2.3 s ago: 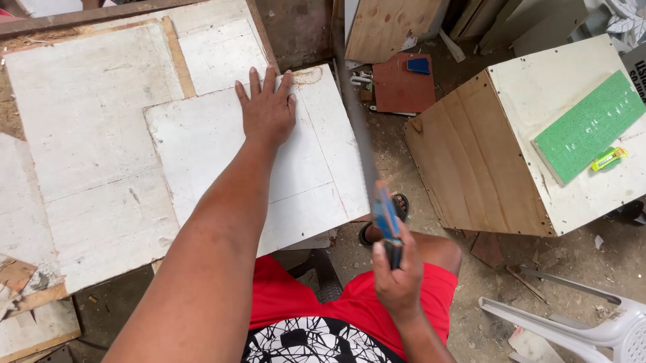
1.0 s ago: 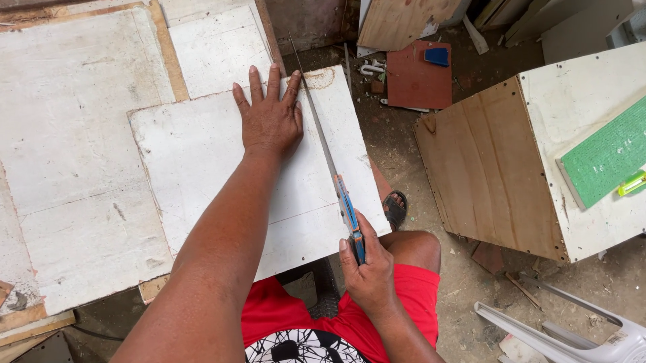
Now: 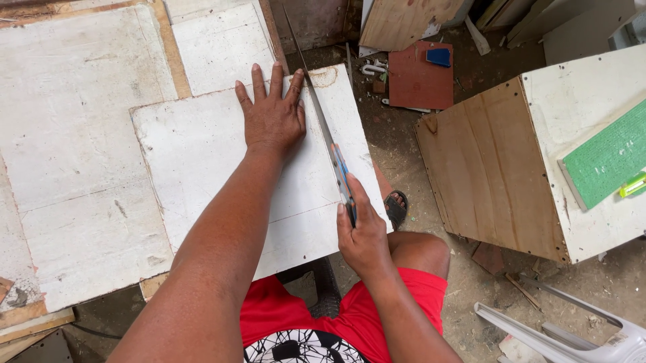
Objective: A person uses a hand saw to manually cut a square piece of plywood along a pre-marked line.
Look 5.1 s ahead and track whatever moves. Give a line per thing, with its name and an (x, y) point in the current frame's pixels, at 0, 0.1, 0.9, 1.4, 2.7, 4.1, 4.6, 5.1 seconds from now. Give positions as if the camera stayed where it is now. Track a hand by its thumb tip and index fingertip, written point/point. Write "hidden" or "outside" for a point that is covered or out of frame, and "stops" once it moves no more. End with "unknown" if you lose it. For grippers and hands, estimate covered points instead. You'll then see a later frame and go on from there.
hand saw with blue and orange handle: (327, 136) (327, 134) (322, 106) (346, 181) (320, 107) (329, 133) (318, 105) (338, 158)
right hand: (342, 210)/(352, 180) (342, 206)/(351, 176) (337, 173)/(346, 141) (364, 259)/(374, 226) (337, 169)/(345, 137) (345, 199)/(355, 166) (334, 165)/(342, 132) (356, 231)/(368, 198)

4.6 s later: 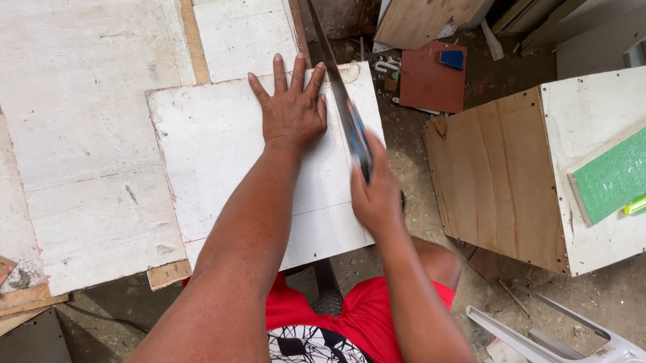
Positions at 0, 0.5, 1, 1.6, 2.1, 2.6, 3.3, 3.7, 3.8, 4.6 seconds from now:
hand saw with blue and orange handle: (343, 103) (357, 158) (339, 88) (368, 201) (335, 54) (369, 202) (347, 112) (364, 164) (351, 129) (374, 199)
right hand: (355, 165)/(366, 132) (370, 233)/(385, 201) (352, 150)/(363, 117) (384, 293)/(403, 261) (344, 107)/(353, 66) (385, 292)/(401, 260) (361, 176)/(373, 142) (379, 240)/(394, 206) (367, 199)/(380, 167) (391, 289)/(408, 253)

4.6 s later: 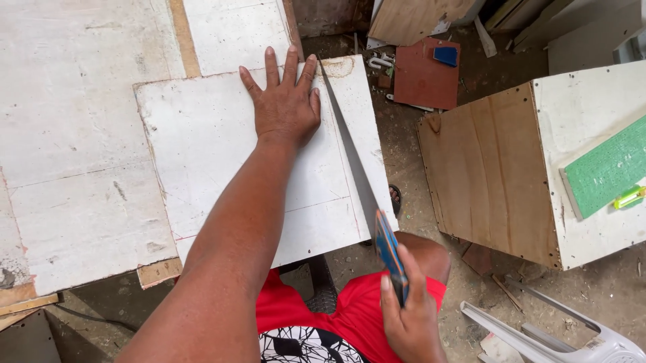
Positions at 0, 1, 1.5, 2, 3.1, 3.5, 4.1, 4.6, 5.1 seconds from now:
hand saw with blue and orange handle: (366, 195) (360, 181) (333, 85) (357, 175) (339, 114) (341, 118) (337, 103) (360, 181) (332, 84)
right hand: (384, 284)/(401, 248) (379, 262)/(394, 228) (344, 147)/(352, 107) (372, 255)/(388, 223) (356, 181)/(369, 148) (357, 187)/(370, 152) (352, 167)/(363, 135) (376, 263)/(390, 232) (350, 142)/(360, 109)

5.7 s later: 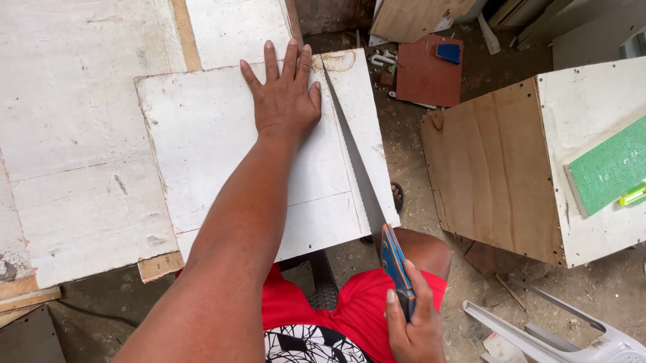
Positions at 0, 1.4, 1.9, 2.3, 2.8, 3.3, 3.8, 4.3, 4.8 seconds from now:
hand saw with blue and orange handle: (370, 205) (328, 68) (367, 202) (331, 69) (372, 206) (332, 65) (374, 210) (331, 69) (375, 200)
right hand: (391, 296)/(409, 263) (337, 126)/(345, 85) (388, 293)/(403, 263) (344, 126)/(355, 90) (392, 298)/(409, 266) (343, 128)/(352, 86) (397, 304)/(416, 274) (345, 133)/(352, 93) (399, 289)/(415, 254)

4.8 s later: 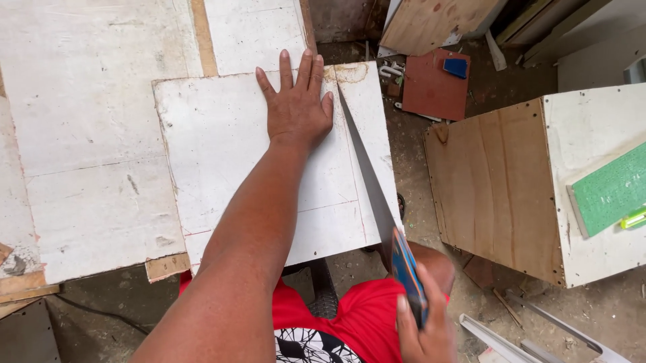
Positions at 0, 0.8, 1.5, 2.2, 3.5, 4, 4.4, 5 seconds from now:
hand saw with blue and orange handle: (382, 212) (382, 221) (358, 142) (344, 84) (370, 194) (347, 90) (360, 151) (375, 218)
left hand: (330, 92)/(319, 55) (331, 91)/(319, 56) (330, 91)/(318, 54) (327, 91)/(317, 55) (331, 91)/(319, 55) (329, 91)/(318, 54) (330, 90)/(320, 53) (336, 143)/(308, 95)
right hand: (401, 302)/(418, 268) (401, 313)/(421, 282) (371, 216)/(383, 193) (352, 146)/(364, 124) (384, 279)/(395, 256) (361, 155)/(371, 139) (373, 231)/(383, 215) (387, 320)/(408, 272)

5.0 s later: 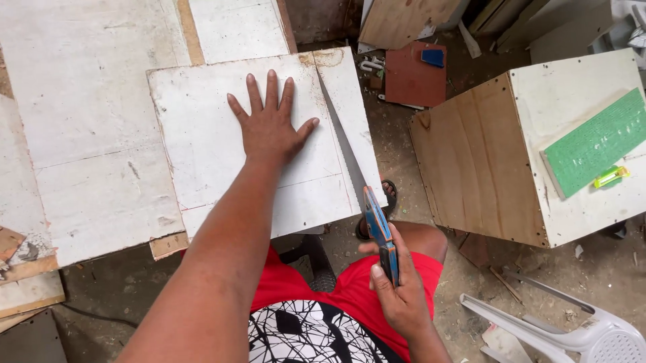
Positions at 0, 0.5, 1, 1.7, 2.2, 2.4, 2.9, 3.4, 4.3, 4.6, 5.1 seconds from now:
hand saw with blue and orange handle: (357, 179) (342, 123) (346, 141) (324, 67) (372, 202) (347, 138) (344, 135) (343, 126) (361, 180) (325, 72) (370, 209)
right hand: (375, 268)/(391, 225) (362, 188)/(371, 164) (365, 214)/(378, 187) (341, 125)/(346, 100) (399, 289)/(404, 265) (365, 206)/(377, 182) (362, 208)/(375, 182) (364, 191)/(374, 167) (382, 257)/(392, 229) (342, 130)/(348, 103) (394, 294)/(403, 269)

